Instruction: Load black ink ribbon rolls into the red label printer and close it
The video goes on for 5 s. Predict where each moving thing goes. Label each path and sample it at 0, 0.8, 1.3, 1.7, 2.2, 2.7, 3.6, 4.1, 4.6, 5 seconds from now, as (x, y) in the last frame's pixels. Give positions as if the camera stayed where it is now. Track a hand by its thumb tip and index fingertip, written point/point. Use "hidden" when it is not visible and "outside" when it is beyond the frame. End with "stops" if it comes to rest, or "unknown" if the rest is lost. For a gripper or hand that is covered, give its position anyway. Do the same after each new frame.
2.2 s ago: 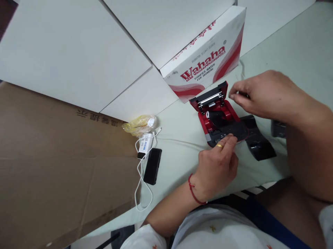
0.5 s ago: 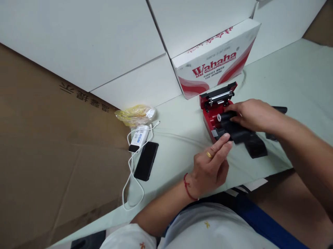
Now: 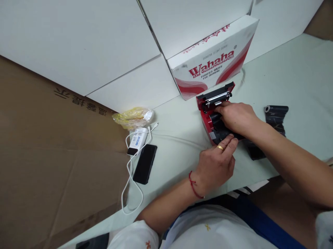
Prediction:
red and black label printer: (217, 118) (221, 120) (220, 124) (221, 123) (222, 121) (222, 121) (222, 121) (222, 121) (217, 116) (231, 121)
black ink ribbon roll: (217, 121) (226, 122) (226, 122) (226, 122) (226, 122) (240, 120) (263, 117) (292, 103) hidden hidden
black ink ribbon roll: (255, 151) (255, 151) (255, 151) (255, 151) (255, 151) (255, 151) outside (299, 127) (228, 122) (236, 121)
left hand: (228, 155)/(237, 139) (234, 153)/(242, 140) (209, 129)/(200, 116) (214, 136)/(199, 117) (210, 130)/(204, 127) (217, 119)/(218, 121) (254, 116)/(262, 104) (229, 107)/(222, 110) (217, 110)/(209, 99) (232, 101)/(222, 97)
right hand: (223, 115)/(212, 111) (235, 109)/(221, 110) (235, 125)/(225, 120) (240, 144)/(232, 137) (251, 128)/(244, 136) (274, 100)/(266, 113) outside (291, 120)/(263, 114) (230, 119)/(222, 114) (242, 120)/(230, 115)

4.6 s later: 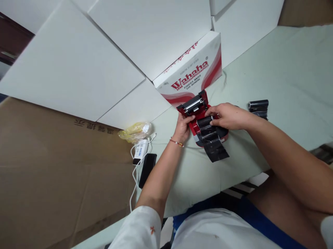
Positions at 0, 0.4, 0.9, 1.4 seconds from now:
red and black label printer: (200, 120) (210, 124) (216, 126) (217, 127)
black ink ribbon roll: (207, 125) (214, 123) (221, 126) (218, 125)
left hand: (198, 115)/(192, 107) (204, 107)/(201, 103) (201, 114)/(195, 113) (201, 136)/(199, 139)
right hand: (212, 122)/(204, 118) (222, 121)/(212, 118) (218, 122)/(215, 118) (218, 120)/(214, 117)

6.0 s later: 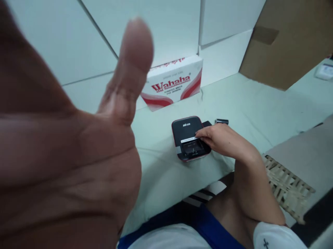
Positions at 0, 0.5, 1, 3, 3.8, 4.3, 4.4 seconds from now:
red and black label printer: (189, 138) (191, 137) (190, 135) (195, 135) (195, 135) (194, 137) (193, 137)
black ink ribbon roll: hidden hidden (189, 136) hidden (182, 134) (186, 137) (186, 137)
right hand: (206, 139)/(199, 144) (205, 147)/(197, 154) unknown

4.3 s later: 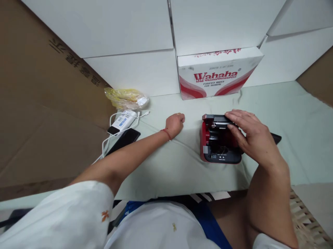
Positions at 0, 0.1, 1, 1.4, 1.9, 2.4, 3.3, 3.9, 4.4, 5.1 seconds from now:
black ink ribbon roll: (241, 138) (241, 138) (241, 138) (241, 138) (241, 138) (241, 138) (241, 138) (241, 136) (287, 209) (212, 137)
black ink ribbon roll: (218, 140) (218, 140) hidden hidden hidden (218, 137) (254, 151) (246, 144) stops
left hand: (179, 122)/(184, 123) (185, 128)/(192, 129) (233, 181)/(232, 171) (232, 184)/(233, 180) (208, 151)/(201, 136) (209, 151)/(203, 136) (173, 126)/(175, 128) stops
right hand: (231, 125)/(221, 115) (232, 126)/(222, 115) (238, 145)/(222, 138) (233, 151)/(223, 147) (236, 169)/(214, 167) (225, 138)/(218, 137) (260, 145)/(255, 143) (233, 135)/(228, 131) (295, 198)/(275, 182) (220, 132)/(216, 127)

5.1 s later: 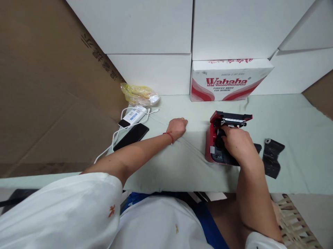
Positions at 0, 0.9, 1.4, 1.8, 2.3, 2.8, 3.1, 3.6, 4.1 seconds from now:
red and black label printer: (222, 140) (222, 140) (224, 143) (225, 142) (225, 141) (218, 135) stops
left hand: (182, 127)/(184, 128) (186, 122)/(190, 123) (224, 124)/(230, 122) (215, 152)/(225, 144) (216, 148)/(212, 119) (209, 142)/(200, 117) (211, 141)/(200, 117) (206, 141)/(201, 122) (185, 118)/(188, 120)
right hand: (226, 136)/(222, 131) (228, 171)/(221, 154) (228, 165)/(228, 153) (230, 171)/(228, 161) (256, 168)/(255, 157) (232, 139)/(232, 131) (225, 158)/(221, 149) (231, 157)/(226, 153) (219, 130)/(216, 132)

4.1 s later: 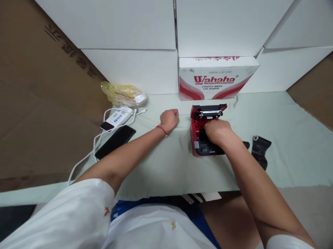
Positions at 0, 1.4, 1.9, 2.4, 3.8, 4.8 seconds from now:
black ink ribbon roll: (204, 135) (229, 148) (229, 148) (229, 148) (229, 148) hidden
black ink ribbon roll: (246, 145) hidden (201, 131) (194, 129) hidden (203, 130)
left hand: (173, 118)/(177, 120) (176, 120)/(179, 120) (177, 120)/(180, 119) (177, 119)/(180, 120) (196, 145)/(189, 118) (171, 130)/(173, 130)

